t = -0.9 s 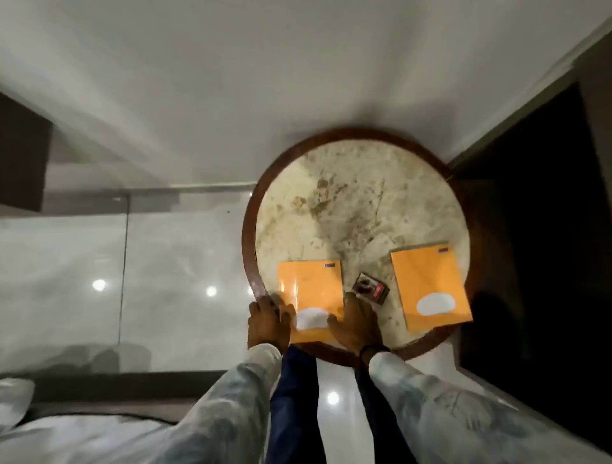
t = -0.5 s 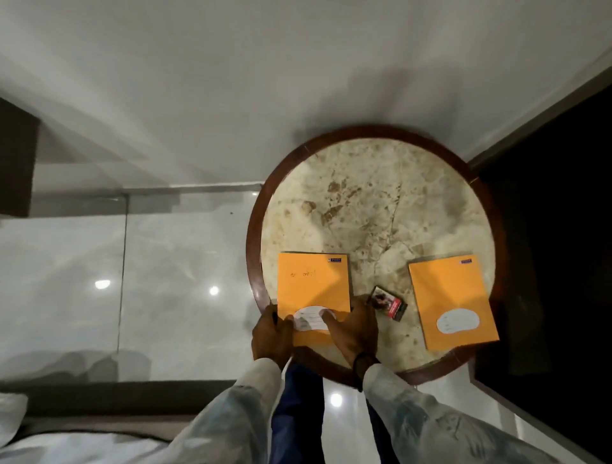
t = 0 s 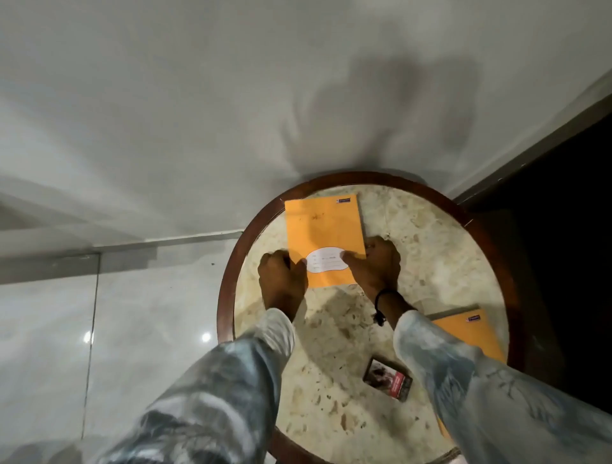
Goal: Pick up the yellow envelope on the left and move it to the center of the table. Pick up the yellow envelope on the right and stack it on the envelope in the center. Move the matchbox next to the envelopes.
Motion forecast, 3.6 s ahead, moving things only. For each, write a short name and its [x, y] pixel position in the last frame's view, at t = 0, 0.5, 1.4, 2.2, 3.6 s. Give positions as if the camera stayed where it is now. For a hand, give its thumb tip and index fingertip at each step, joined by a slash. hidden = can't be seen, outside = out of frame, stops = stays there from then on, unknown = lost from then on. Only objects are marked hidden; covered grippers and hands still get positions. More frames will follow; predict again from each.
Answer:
yellow envelope with white label: [325, 239] [324, 242] [324, 242] [332, 224] hidden
yellow envelope with white label: [471, 344] [448, 362] [333, 239] [333, 232] [324, 236]
left hand: [302, 262]/[296, 268] [461, 417]/[441, 414] [317, 265]/[307, 269] [312, 246]/[301, 238] [344, 249]/[327, 221]
right hand: [344, 254]/[360, 252] [487, 394]/[520, 365] [358, 267]/[379, 263] [352, 221]/[359, 208] [382, 398]/[383, 365]

